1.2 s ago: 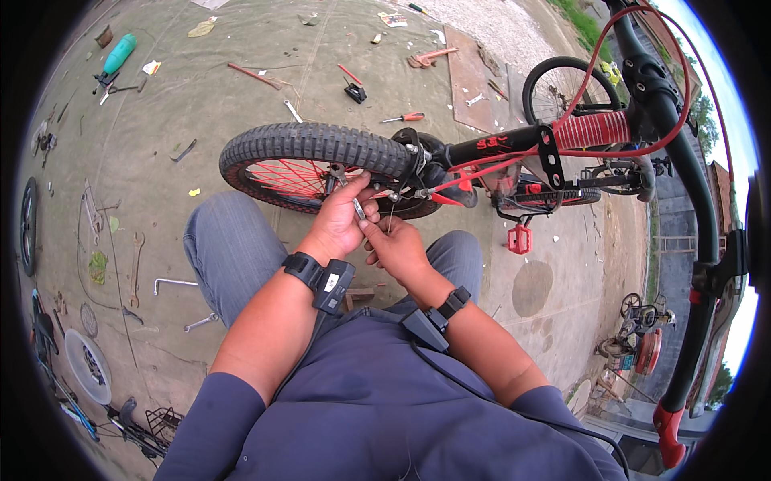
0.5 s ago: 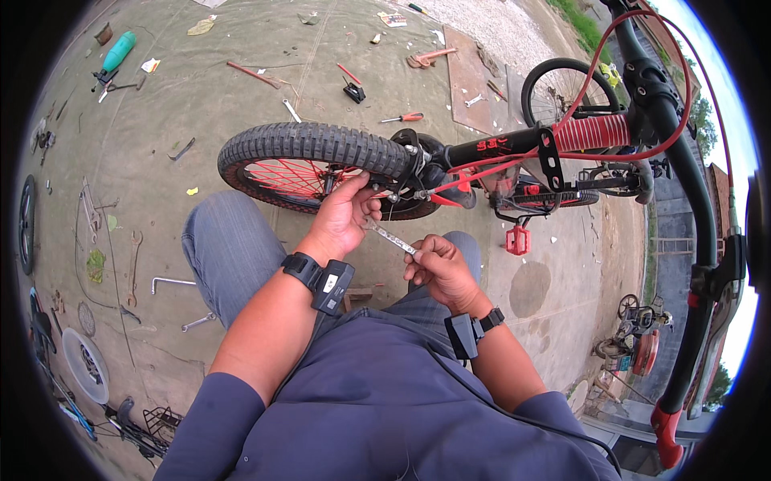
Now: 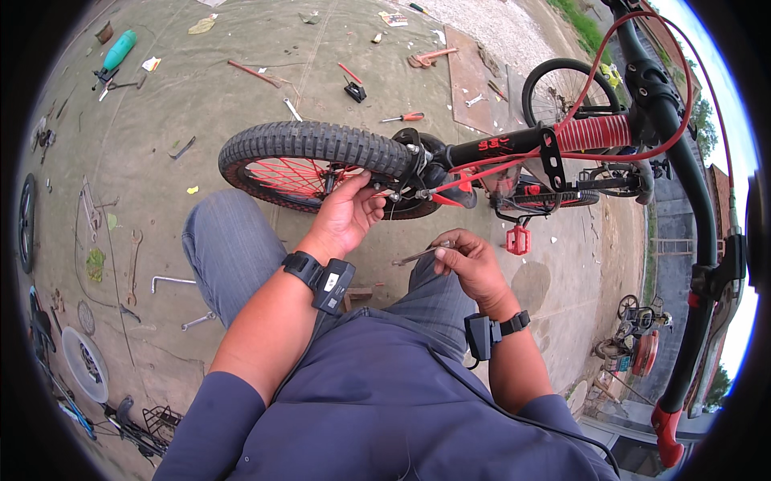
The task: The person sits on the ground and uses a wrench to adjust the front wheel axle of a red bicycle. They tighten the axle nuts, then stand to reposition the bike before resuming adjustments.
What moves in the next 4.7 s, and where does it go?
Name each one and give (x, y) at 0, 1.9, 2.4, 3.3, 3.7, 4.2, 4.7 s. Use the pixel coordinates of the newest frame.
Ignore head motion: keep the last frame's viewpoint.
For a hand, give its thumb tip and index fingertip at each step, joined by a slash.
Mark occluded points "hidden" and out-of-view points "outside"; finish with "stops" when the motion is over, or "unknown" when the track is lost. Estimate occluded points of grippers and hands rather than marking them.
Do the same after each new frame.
small silver wrench: (422, 254) hidden (413, 242) (404, 241) (391, 241) hidden hidden
left hand: (363, 172)/(374, 176) (368, 189)/(375, 193) (367, 187)/(369, 188) (370, 184)/(374, 191) (362, 186)/(363, 191) (363, 180)/(364, 180) (364, 178)/(367, 180)

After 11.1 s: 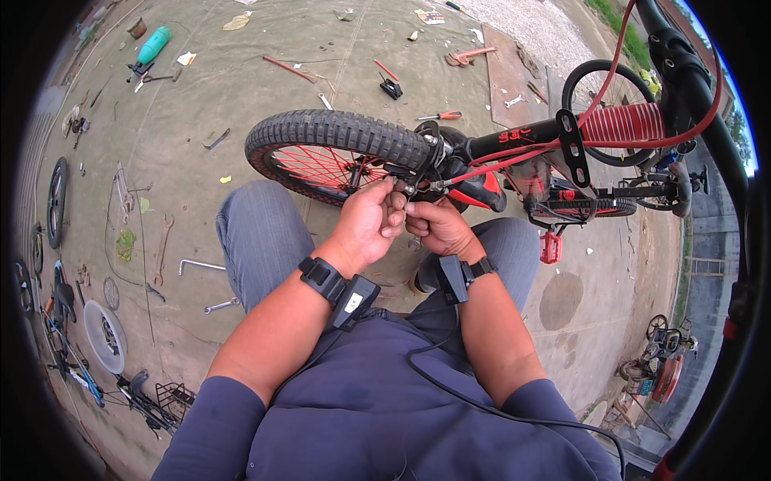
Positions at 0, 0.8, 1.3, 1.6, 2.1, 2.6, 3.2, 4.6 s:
small metal nut: hidden hidden hidden hidden (394, 183) (382, 193) (369, 199) (365, 195)
left hand: (390, 178)/(393, 189) (387, 178)/(395, 188) (387, 177)/(397, 189) (387, 178)/(395, 189) (387, 180)/(392, 190) (377, 193)/(387, 191) (359, 201)/(375, 193) (354, 196)/(368, 196)

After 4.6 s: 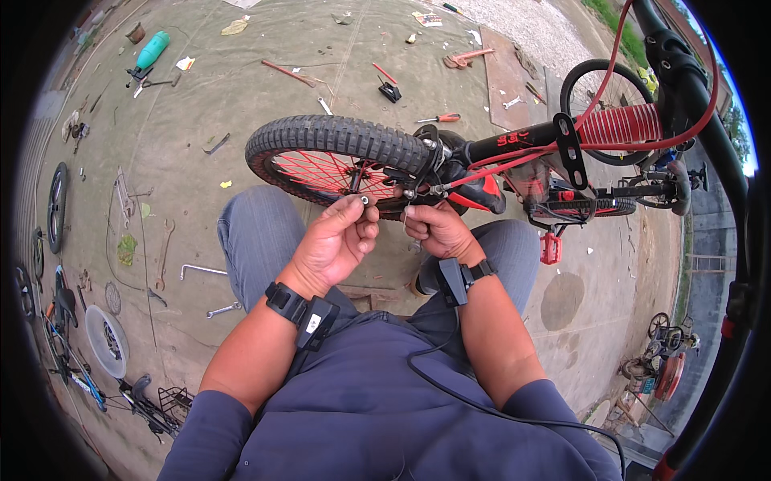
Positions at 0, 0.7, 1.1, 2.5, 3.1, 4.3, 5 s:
small silver wrench: (414, 245) (414, 245) (415, 244) (414, 246) (415, 246) (429, 246) (434, 259)
black brake pad: (395, 174) (395, 174) (395, 174) (395, 177) (389, 175) (399, 242) (409, 231)
right hand: (409, 212)/(400, 195) (408, 212)/(404, 194) (408, 214)/(407, 194) (405, 211)/(404, 201) (405, 210)/(402, 202) (404, 247)/(400, 248) (421, 236)/(412, 245)

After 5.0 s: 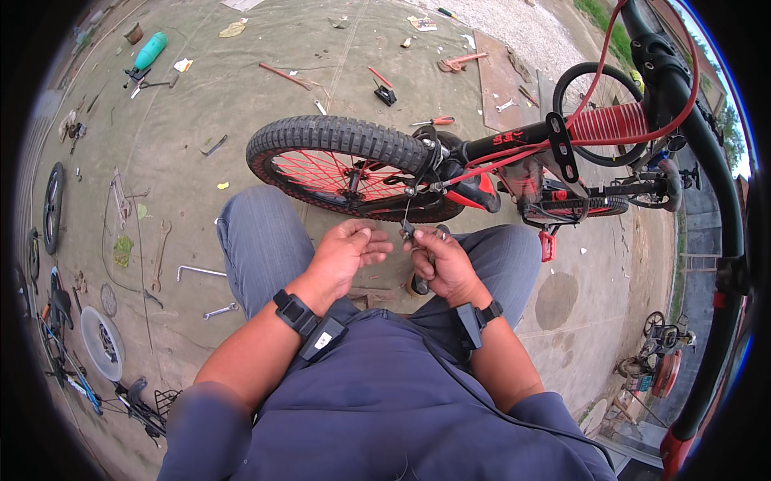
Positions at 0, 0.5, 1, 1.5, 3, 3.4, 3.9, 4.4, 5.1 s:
black brake pad: (407, 230) (410, 228) (411, 227) (410, 225) (401, 242) (360, 237) (342, 219) (339, 218) (325, 201)
left hand: (369, 227)/(378, 229) (369, 223)/(378, 215) (367, 222)/(373, 211) (365, 221)/(370, 211) (198, 272)/(204, 272) (221, 307)/(222, 302) (222, 306)/(225, 303) (218, 307)/(224, 307) (196, 284)/(199, 281)
right hand: (418, 234)/(410, 243) (422, 233)/(413, 242) (423, 232)/(413, 239) (426, 227)/(414, 237) (405, 251)/(398, 247) (356, 250)/(356, 235) (342, 217)/(340, 229) (340, 209)/(341, 234) (324, 200)/(319, 208)

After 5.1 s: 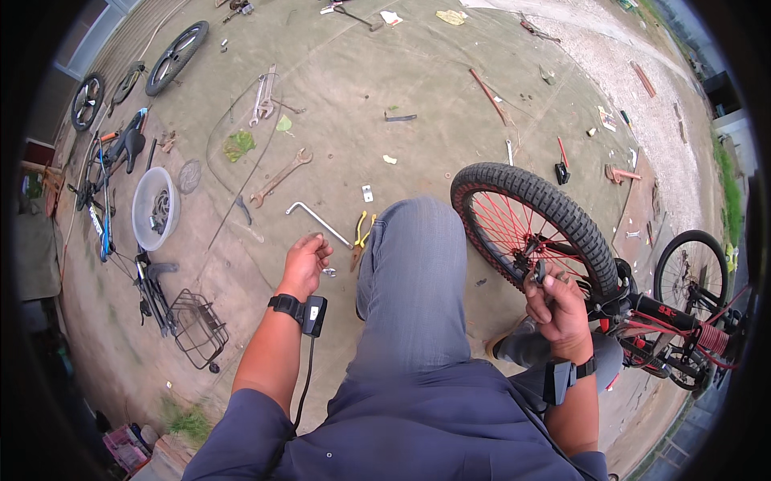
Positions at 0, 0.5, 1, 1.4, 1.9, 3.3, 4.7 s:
black brake pad: (538, 273) (485, 231) (475, 210) (474, 209) (466, 212) (468, 233) (511, 263)
small rusty washer: hidden (329, 160) (329, 160) (329, 160) (330, 173) (344, 212) hidden
left hand: (320, 238)/(322, 235) (322, 214)/(323, 213) (327, 185)/(330, 186) (329, 173)/(324, 168) (334, 182)/(329, 181) (341, 219)/(342, 218) (400, 241)/(403, 238)
right hand: (548, 278)/(536, 278) (492, 235)/(480, 232) (483, 207)/(472, 216) (480, 205)/(472, 215) (471, 207)/(462, 218) (473, 232)/(465, 234) (523, 271)/(511, 272)

